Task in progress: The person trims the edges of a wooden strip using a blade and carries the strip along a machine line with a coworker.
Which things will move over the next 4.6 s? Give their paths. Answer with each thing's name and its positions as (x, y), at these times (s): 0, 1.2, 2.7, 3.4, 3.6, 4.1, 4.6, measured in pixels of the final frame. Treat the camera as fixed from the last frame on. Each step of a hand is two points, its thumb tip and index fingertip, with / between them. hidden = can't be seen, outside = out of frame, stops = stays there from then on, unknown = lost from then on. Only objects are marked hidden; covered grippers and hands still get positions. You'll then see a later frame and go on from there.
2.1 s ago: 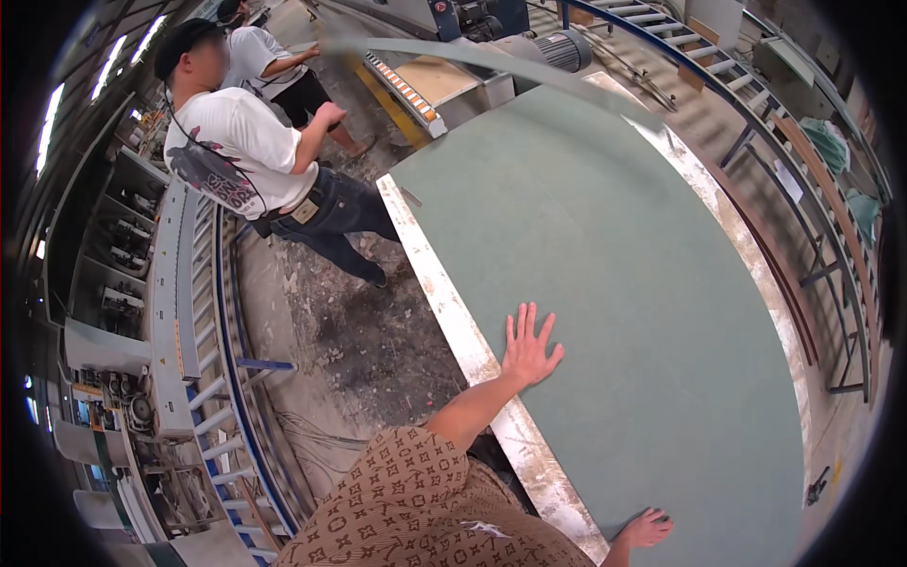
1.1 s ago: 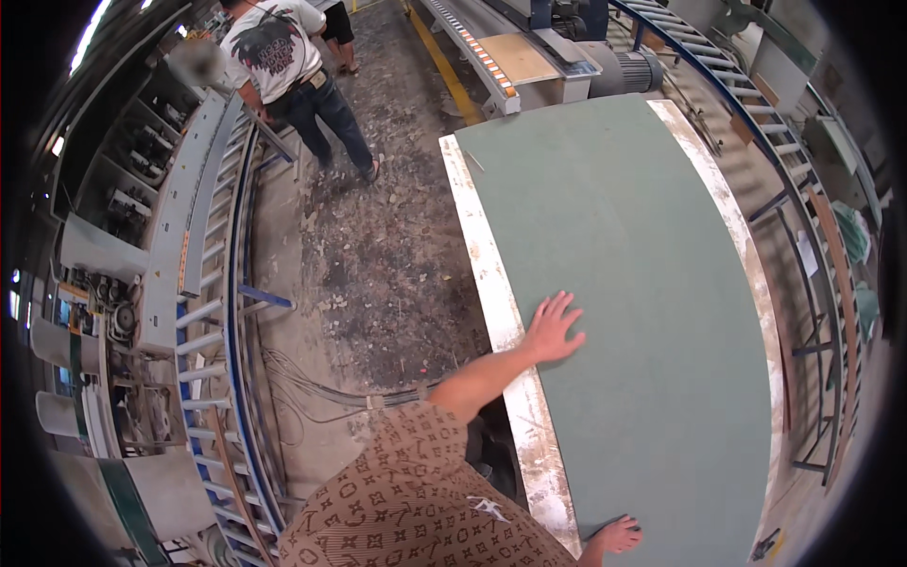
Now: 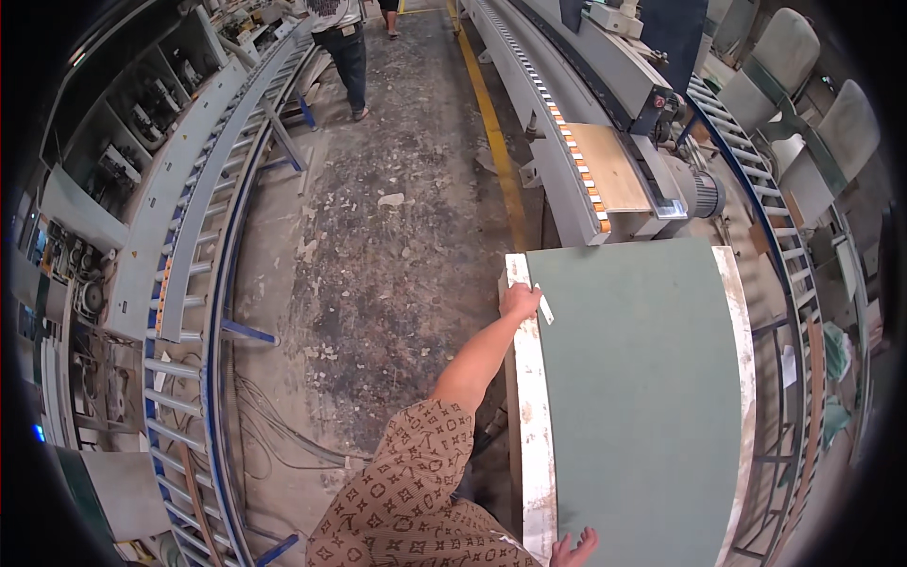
long wood-grain strip: (198, 503) (198, 503) (198, 503) (198, 503) (198, 503) (198, 503) outside
small metal blade: (544, 308) hidden outside outside outside outside hidden
left hand: (540, 289)/(535, 301) (479, 466)/(480, 466) outside outside outside unknown
right hand: (569, 532)/(593, 524) (489, 486)/(490, 473) outside outside outside outside unknown

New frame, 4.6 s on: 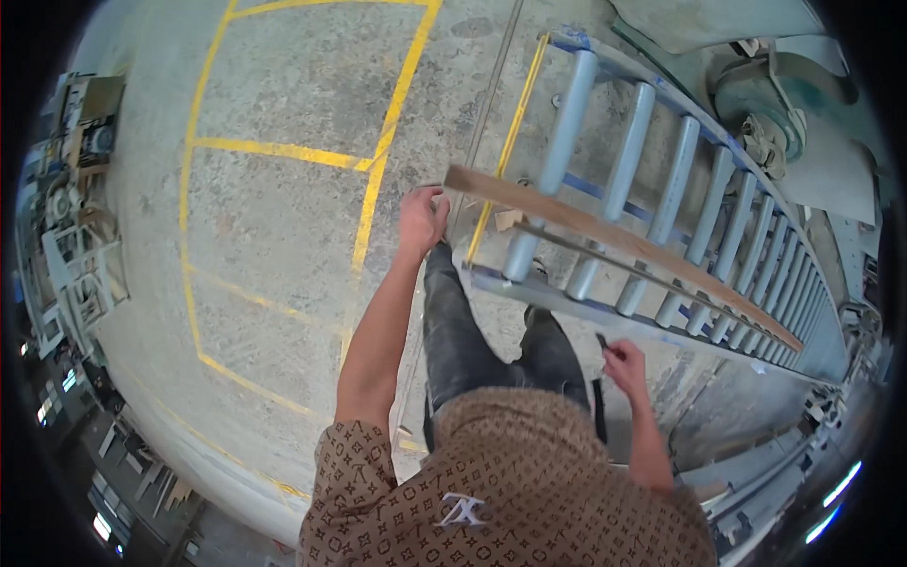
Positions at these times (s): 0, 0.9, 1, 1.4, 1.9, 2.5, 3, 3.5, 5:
long wood-grain strip: (673, 264) (648, 284) (668, 291) (690, 298) (720, 279) (751, 294) (751, 294) (751, 294) (746, 320)
small metal blade: (604, 343) (515, 357) (502, 359) (519, 379) (566, 431) (565, 462) (604, 460) (673, 483) hidden
left hand: (455, 203)/(443, 190) (433, 200)/(435, 190) (427, 197)/(431, 187) (418, 181)/(420, 174) (477, 191)/(469, 169) (681, 312)/(675, 305) (711, 348)/(709, 339) (730, 373)/(728, 366) (780, 349)/(781, 345)
right hand: (605, 353)/(607, 352) (494, 354)/(498, 352) (492, 354)/(497, 352) (511, 379)/(515, 375) (556, 439)/(557, 438) (561, 464)/(558, 466) (602, 461)/(599, 464) (671, 483)/(669, 485) (784, 366)/(788, 362)

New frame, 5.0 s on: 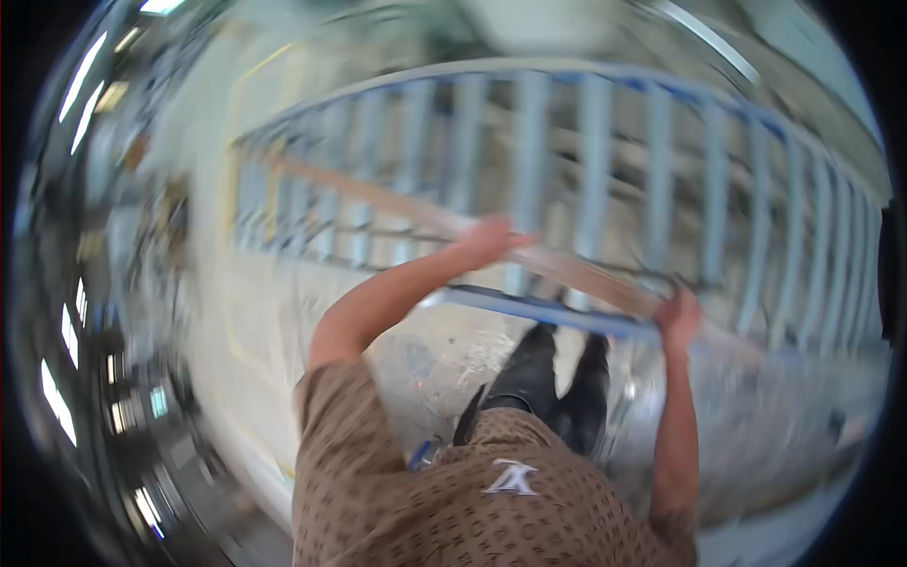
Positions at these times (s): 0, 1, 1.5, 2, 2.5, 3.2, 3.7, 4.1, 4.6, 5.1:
long wood-grain strip: (475, 234) (539, 256) (547, 272) (539, 290) (494, 221) (580, 251) (500, 177) (472, 148) (482, 151) (476, 146)
small metal blade: hidden (711, 383) (718, 377) (725, 414) (773, 432) (772, 405) (802, 475) hidden (825, 485) (822, 482)
left hand: (510, 248)/(524, 240) (676, 342)/(691, 324) (682, 355)/(697, 333) (726, 380)/(716, 376) (735, 466)/(763, 413) (747, 487)/(777, 466) unknown
right hand: (665, 302)/(675, 288) (704, 388)/(705, 389) (718, 377)/(716, 380) (722, 406)/(722, 404) (765, 438)/(774, 436) (774, 410)/(774, 411) (797, 478)/(804, 475) unknown

